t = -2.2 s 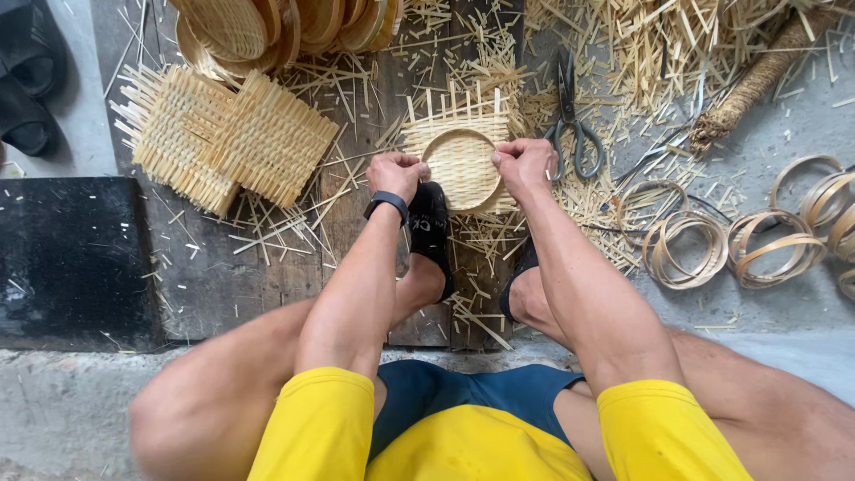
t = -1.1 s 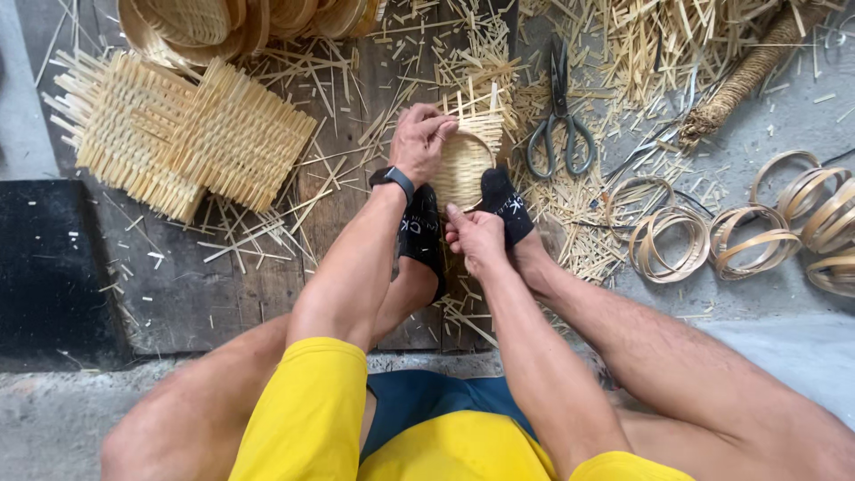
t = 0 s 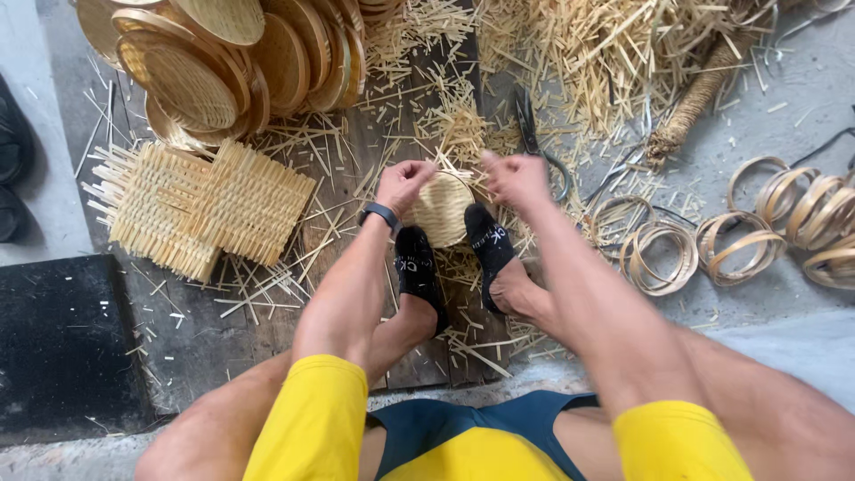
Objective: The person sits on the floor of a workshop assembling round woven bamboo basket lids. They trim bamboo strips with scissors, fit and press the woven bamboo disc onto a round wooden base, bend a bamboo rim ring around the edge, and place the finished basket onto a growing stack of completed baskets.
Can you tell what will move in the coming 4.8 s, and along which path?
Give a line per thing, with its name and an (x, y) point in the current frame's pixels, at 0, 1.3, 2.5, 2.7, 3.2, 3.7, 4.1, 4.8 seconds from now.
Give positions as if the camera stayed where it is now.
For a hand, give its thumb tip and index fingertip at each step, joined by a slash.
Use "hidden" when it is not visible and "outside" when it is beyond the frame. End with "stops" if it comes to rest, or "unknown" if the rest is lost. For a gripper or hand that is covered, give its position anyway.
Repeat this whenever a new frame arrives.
large metal scissors: (533, 147) (557, 187) (518, 177) (508, 172) (505, 175) (510, 187) stops
woven bamboo mat: (442, 208) (451, 191) (459, 178) (456, 180) (449, 177) (444, 187) (449, 190) (448, 196)
left hand: (443, 162)/(436, 158) (458, 222)/(454, 175) (459, 211)/(460, 165) (459, 207)/(462, 161) (443, 206)/(468, 171) (469, 211)/(463, 182) (459, 222)/(465, 193) (448, 220)/(444, 173)
right hand: (481, 158)/(488, 175) (528, 213)/(530, 220) (540, 192)/(545, 183) (530, 193)/(546, 175) (538, 189)/(542, 181) (517, 215)/(543, 188) (524, 199)/(541, 182) (533, 193)/(545, 187)

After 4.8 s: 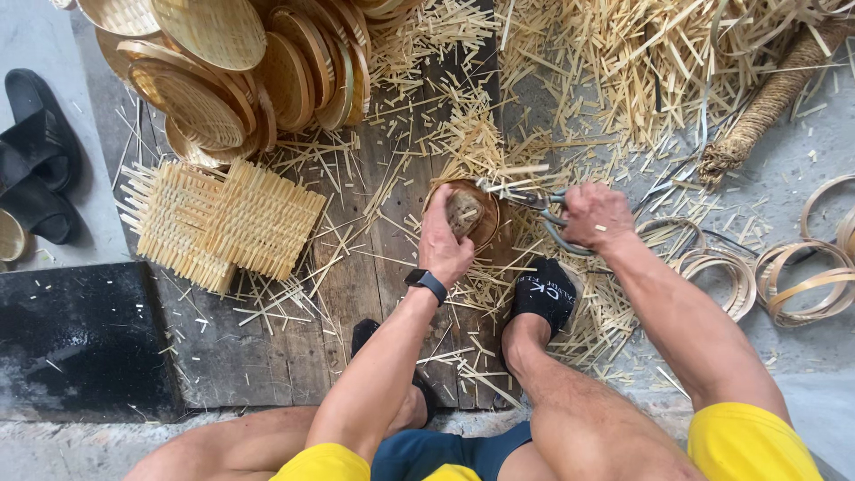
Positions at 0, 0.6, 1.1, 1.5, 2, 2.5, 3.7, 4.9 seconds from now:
large metal scissors: (537, 200) (532, 196) (520, 196) (571, 170) (587, 172) stops
round wooden mold with handle: (462, 214) (463, 208) (468, 208) (464, 207) (483, 230) (476, 236) (479, 238) (511, 234)
woven bamboo mat: (464, 212) (464, 207) (468, 206) (465, 207) hidden hidden hidden (443, 214)
bamboo rim ring: hidden hidden hidden hidden (484, 224) (476, 236) hidden (443, 214)
left hand: (464, 238)/(460, 189) (487, 229)/(476, 192) (475, 240)/(493, 216) (479, 226)/(442, 184) (468, 202)/(470, 188) (451, 207)/(451, 202) (473, 222)/(475, 210) (435, 160)/(427, 199)
right hand: (563, 208)/(578, 201) (550, 216)/(572, 196) (552, 213)/(571, 195) (574, 200)/(608, 192) (506, 214)/(505, 206) (502, 226)/(500, 227) (493, 226)/(483, 209) (533, 226)/(515, 216)

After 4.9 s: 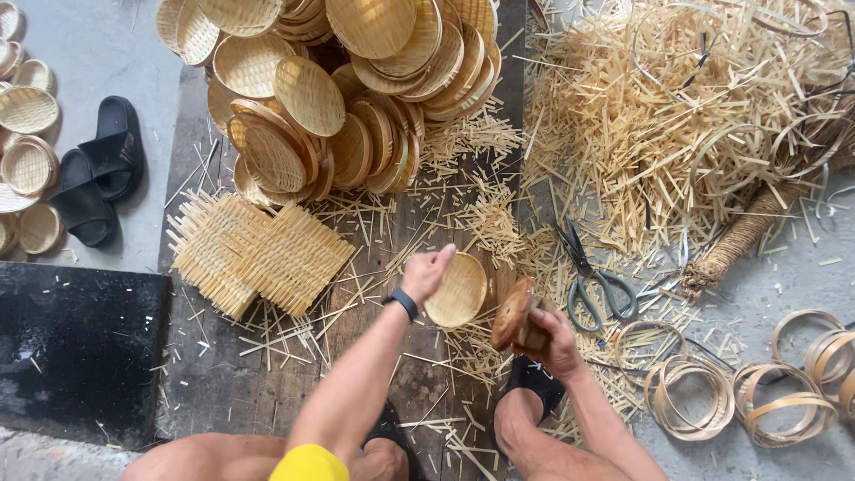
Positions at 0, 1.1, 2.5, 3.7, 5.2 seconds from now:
round wooden mold with handle: (516, 317) (463, 286) hidden hidden hidden
woven bamboo mat: (295, 258) (293, 252) (459, 294) stops
bamboo rim ring: hidden hidden (679, 395) (695, 423) (489, 383)
left hand: (455, 242)/(442, 274) (297, 280)/(301, 225) (431, 297)/(424, 287) (474, 302)/(467, 283) (456, 275)/(493, 307)
right hand: (536, 313)/(520, 302) (493, 297)/(489, 297) (489, 307)/(495, 303) (664, 406)/(683, 403) (485, 341)/(495, 320)

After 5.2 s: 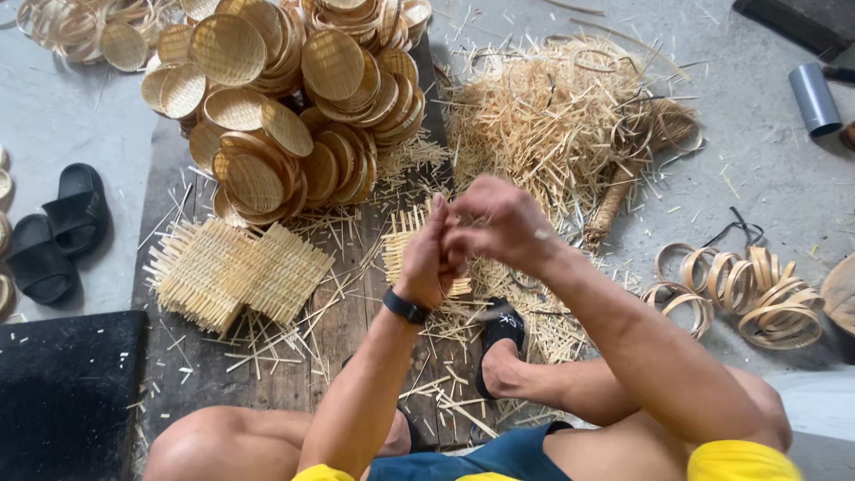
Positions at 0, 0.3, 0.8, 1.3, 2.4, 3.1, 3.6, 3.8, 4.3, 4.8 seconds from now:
woven bamboo mat: (421, 254) (421, 254) (421, 254) (421, 254) (423, 265) (426, 259) (429, 262) (427, 265) (428, 270) (427, 252)
bamboo rim ring: (457, 234) (444, 228) (443, 247) (425, 267) (424, 273) (427, 268) (429, 270) (429, 271) (428, 274) hidden
left hand: (423, 198)/(451, 220) (389, 190)/(406, 202) (423, 220)/(415, 236) (398, 261)/(395, 253) (396, 280)/(391, 277) (424, 251)/(421, 243) (429, 246)/(428, 247) (428, 247)/(425, 254) (427, 256)/(424, 250) (431, 298)/(443, 286)
right hand: (450, 224)/(453, 211) (494, 188)/(473, 213) (464, 213)/(481, 239) (451, 260)/(455, 255) (451, 269)/(450, 261) (424, 299)/(429, 317) (431, 302)/(432, 319) (443, 259)/(447, 264) (491, 216)/(500, 219) (533, 267)/(537, 266)

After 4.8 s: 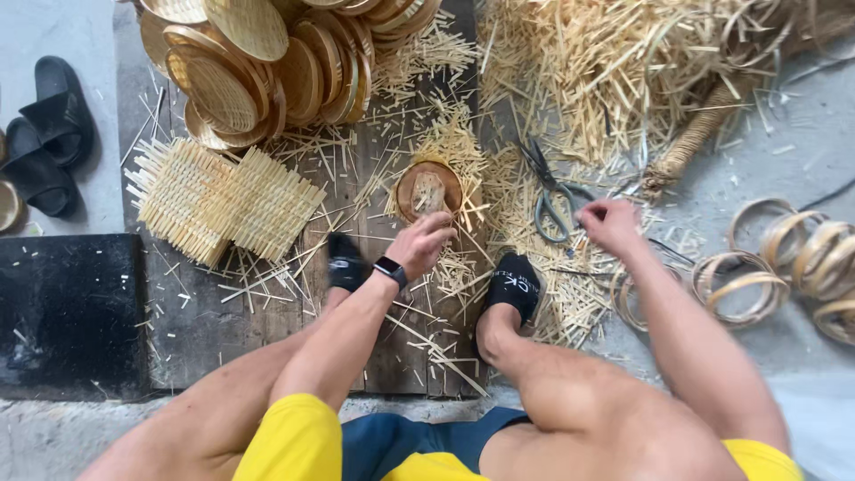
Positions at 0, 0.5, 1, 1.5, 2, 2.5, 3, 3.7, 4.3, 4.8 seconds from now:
large metal scissors: (549, 183) (549, 198) (512, 228) (512, 208) (518, 205) (517, 204) (513, 204) (510, 203) (515, 203) (542, 190)
round wooden mold with handle: (429, 192) (432, 183) (455, 206) (455, 203) (455, 206) stops
woven bamboo mat: (433, 192) (436, 176) (452, 197) (457, 195) (457, 199) stops
left hand: (442, 238)/(457, 227) (430, 219)/(431, 166) (468, 240)/(459, 192) (456, 243)/(465, 198) (463, 233)/(449, 194) (453, 242)/(464, 203) (466, 243)/(470, 216) (441, 246)/(465, 215) (440, 240)/(447, 205) (464, 242)/(458, 206)
right hand: (573, 211)/(579, 208) (546, 235)/(558, 221) (508, 253)/(539, 238) (533, 220)/(548, 219) (534, 215)/(548, 208) (532, 224)/(553, 206) (527, 225)/(552, 210) (537, 214)/(545, 208) (526, 224)/(551, 205) (550, 216)/(575, 212)

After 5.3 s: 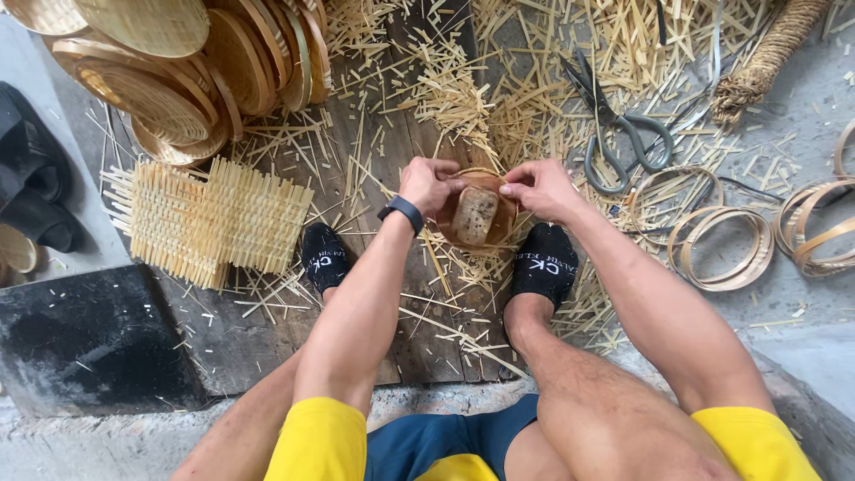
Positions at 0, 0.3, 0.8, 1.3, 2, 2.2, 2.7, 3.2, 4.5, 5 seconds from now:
round wooden mold with handle: (474, 212) (474, 212) (474, 212) (468, 212) (474, 216) (478, 221) (525, 201) (499, 218) (444, 173) (446, 171)
woven bamboo mat: hidden hidden hidden hidden (470, 195) (469, 195) (412, 196) (396, 159) hidden hidden
woven bamboo mat: (258, 216) (258, 216) (258, 216) (258, 216) (258, 216) (258, 216) (258, 216) (258, 216) (243, 190) (211, 183)
bamboo rim ring: (474, 208) (477, 210) (476, 202) (472, 209) (472, 197) (470, 198) (412, 196) (396, 159) hidden hidden
left hand: (461, 185)/(453, 166) (460, 186)/(453, 173) (438, 174)/(439, 171) (446, 218)/(457, 218) (457, 220)/(456, 202) (465, 194)/(467, 181) (356, 161)/(380, 167) (357, 111)/(364, 116) (267, 223)/(227, 177) (247, 203)/(243, 216)
right hand: (493, 187)/(498, 177) (494, 187)/(500, 183) (505, 203)/(504, 203) (501, 218)/(511, 215) (494, 209)/(495, 218) (476, 227)/(495, 220) (561, 201)/(528, 190) (524, 215)/(509, 213) (476, 187)/(467, 178) (509, 165)/(497, 168)

